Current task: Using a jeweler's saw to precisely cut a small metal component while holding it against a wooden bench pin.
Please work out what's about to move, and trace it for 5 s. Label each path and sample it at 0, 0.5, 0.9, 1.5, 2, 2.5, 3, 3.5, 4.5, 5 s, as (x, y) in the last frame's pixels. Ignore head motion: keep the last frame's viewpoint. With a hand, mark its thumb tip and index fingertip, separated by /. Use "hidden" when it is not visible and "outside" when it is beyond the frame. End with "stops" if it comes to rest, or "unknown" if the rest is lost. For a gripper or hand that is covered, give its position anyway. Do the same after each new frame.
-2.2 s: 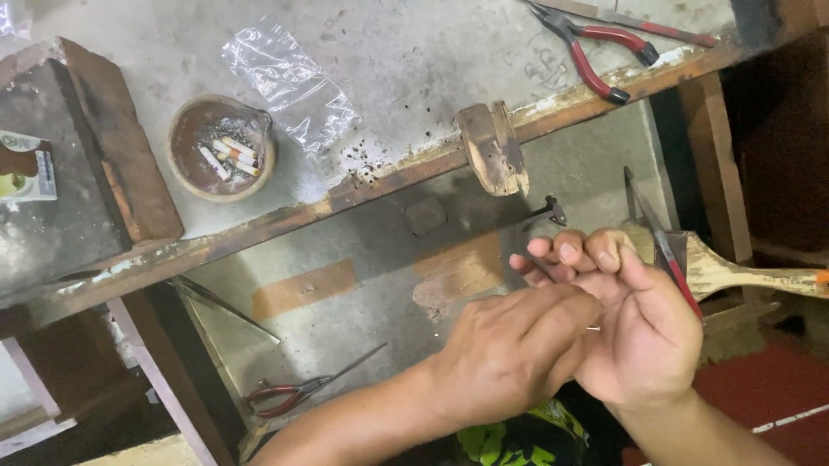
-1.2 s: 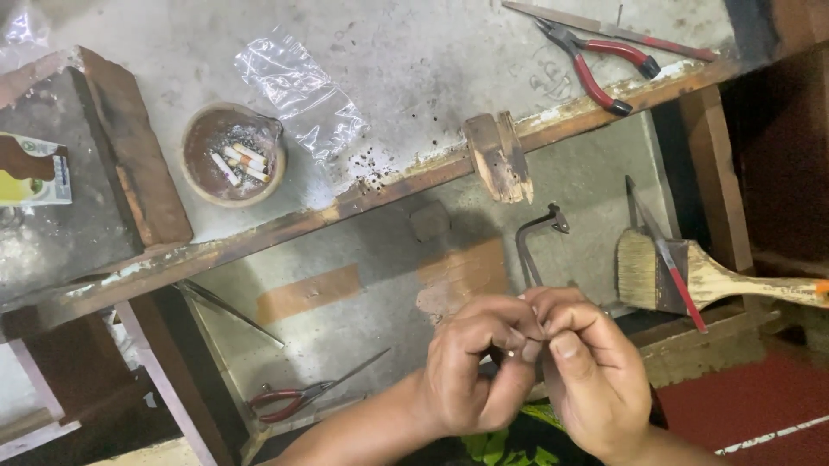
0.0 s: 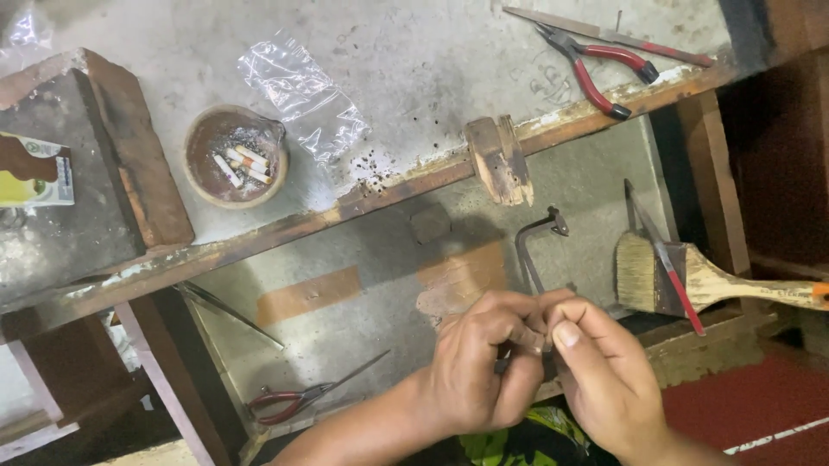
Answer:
small thin metal component: (541, 347) (533, 345) (552, 346) (552, 354) (556, 350) (553, 348) (547, 347) (546, 347) (467, 309) (469, 294)
left hand: (525, 338)/(525, 336) (543, 336)/(509, 342) (548, 356)/(510, 343) (541, 357)/(505, 336) (537, 354)/(529, 338) (554, 355)/(543, 322) (547, 364)/(545, 339) (536, 356)/(537, 332) (481, 312)/(469, 290) (473, 300)/(470, 293)
right hand: (561, 327)/(553, 352) (562, 334)/(554, 330) (569, 348)/(559, 352) (569, 358)/(560, 357) (569, 356)/(562, 354) (570, 346)/(558, 343) (567, 349)/(553, 347) (562, 345)/(546, 337) (600, 181)/(591, 187) (607, 165)/(593, 159)

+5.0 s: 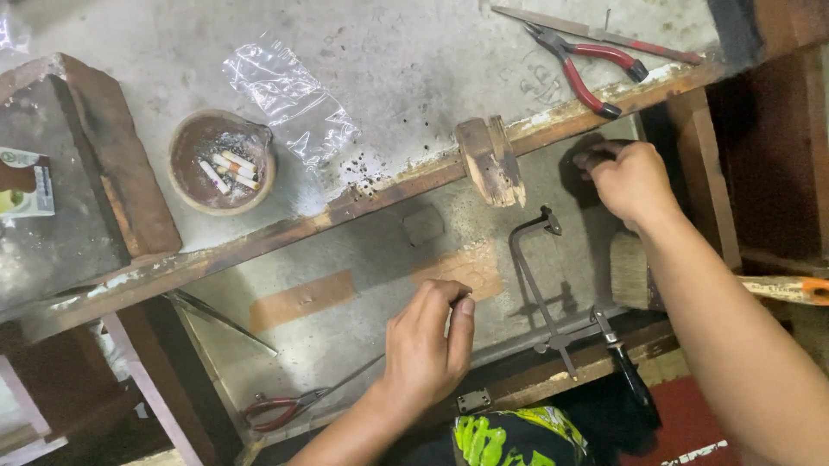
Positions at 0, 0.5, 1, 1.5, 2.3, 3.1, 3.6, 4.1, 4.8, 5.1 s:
jeweler's saw with black handle: (560, 311) (560, 311) (560, 311) (560, 311) (560, 311) (560, 311) (598, 332) (687, 278) (550, 233) (540, 234)
small thin metal component: (461, 298) (466, 293) (465, 296) (466, 295) (449, 305) (475, 258) (453, 277) (473, 235) (492, 197) (495, 195)
left hand: (465, 304)/(462, 297) (464, 302)/(464, 299) (464, 304)/(464, 299) (464, 304)/(463, 298) (461, 305)/(454, 296) (482, 256)/(477, 256) (462, 275)/(457, 275) (480, 238)/(478, 233) (488, 197)/(468, 213) (492, 195)/(466, 217)
right hand: (597, 164)/(583, 158) (615, 213)/(616, 205) (598, 268)/(609, 249) (604, 288)/(604, 278) (585, 182)/(600, 180) (618, 364)/(623, 328) (661, 387)/(655, 344) (654, 369)/(650, 316) (542, 325)/(547, 281) (535, 322)/(536, 285)

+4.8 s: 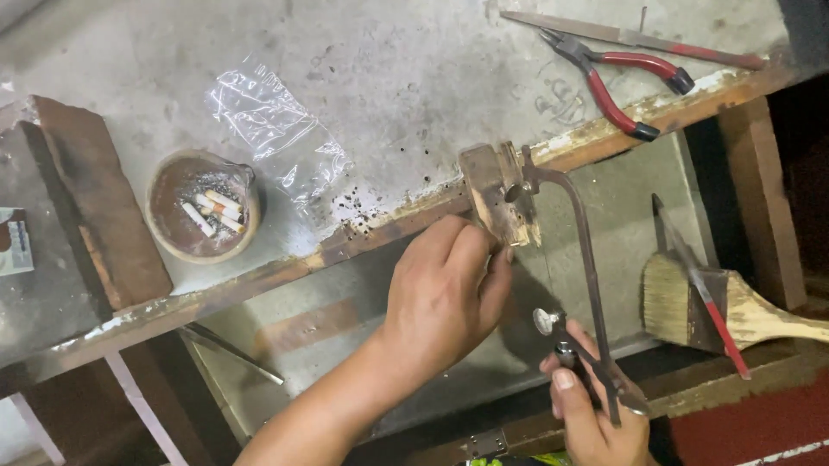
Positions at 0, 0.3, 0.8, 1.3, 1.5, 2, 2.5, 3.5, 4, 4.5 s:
jeweler's saw with black handle: (576, 291) (564, 296) (602, 307) (567, 322) (573, 317) (541, 325) (541, 324) (540, 322) (548, 325) (565, 317)
right hand: (566, 375)/(573, 322) (559, 372)/(560, 327) (569, 388)/(589, 337) (566, 396)/(561, 360) (568, 394)/(572, 352) (550, 390)/(555, 354) (548, 387)/(551, 351) (548, 388)/(550, 351) (552, 391)/(550, 358) (562, 389)/(560, 348)

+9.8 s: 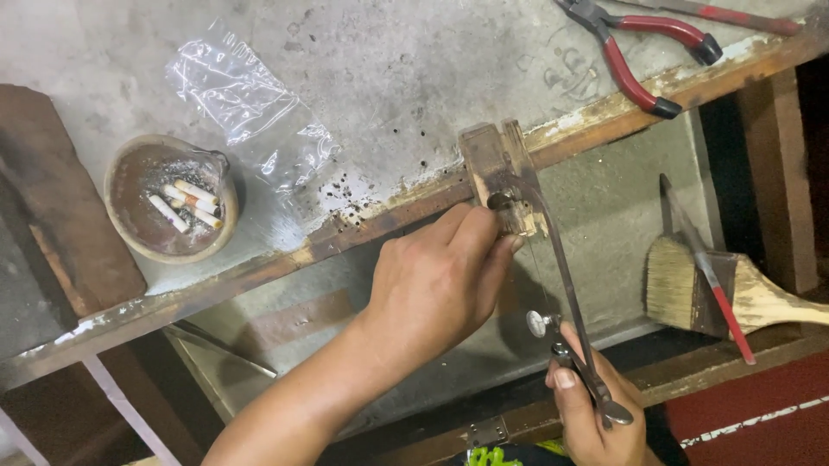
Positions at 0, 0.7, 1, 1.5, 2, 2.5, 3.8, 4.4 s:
jeweler's saw with black handle: (562, 299) (562, 295) (564, 262) (572, 299) (564, 296) (561, 297) (560, 294) (559, 276)
right hand: (569, 372)/(568, 327) (566, 368)/(567, 322) (566, 356)/(562, 300) (567, 379)/(564, 332) (559, 371)/(559, 325) (558, 371)/(560, 326) (558, 368)/(561, 323) (558, 358)/(560, 305)

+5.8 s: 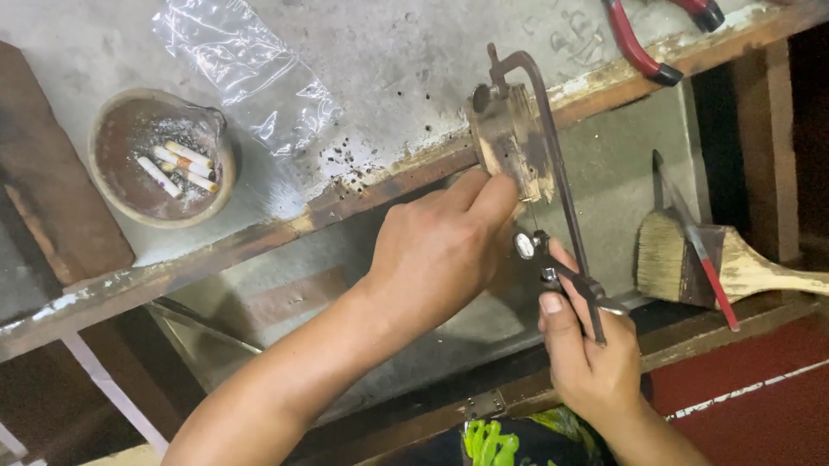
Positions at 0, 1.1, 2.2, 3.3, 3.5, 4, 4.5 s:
jeweler's saw with black handle: (557, 214) (560, 253) (565, 262) (556, 224) (568, 267) (558, 249) (555, 215)
left hand: (490, 215)/(485, 220) (494, 217)/(488, 216) (500, 209)/(486, 211) (508, 206)/(485, 213) (507, 208)/(487, 214) (501, 209)/(486, 215) (495, 205)/(482, 219)
right hand: (554, 301)/(557, 246) (557, 328)/(563, 277) (560, 346)/(563, 294) (558, 309)/(560, 256) (563, 347)/(569, 297) (556, 326)/(564, 275) (551, 299)/(554, 245)

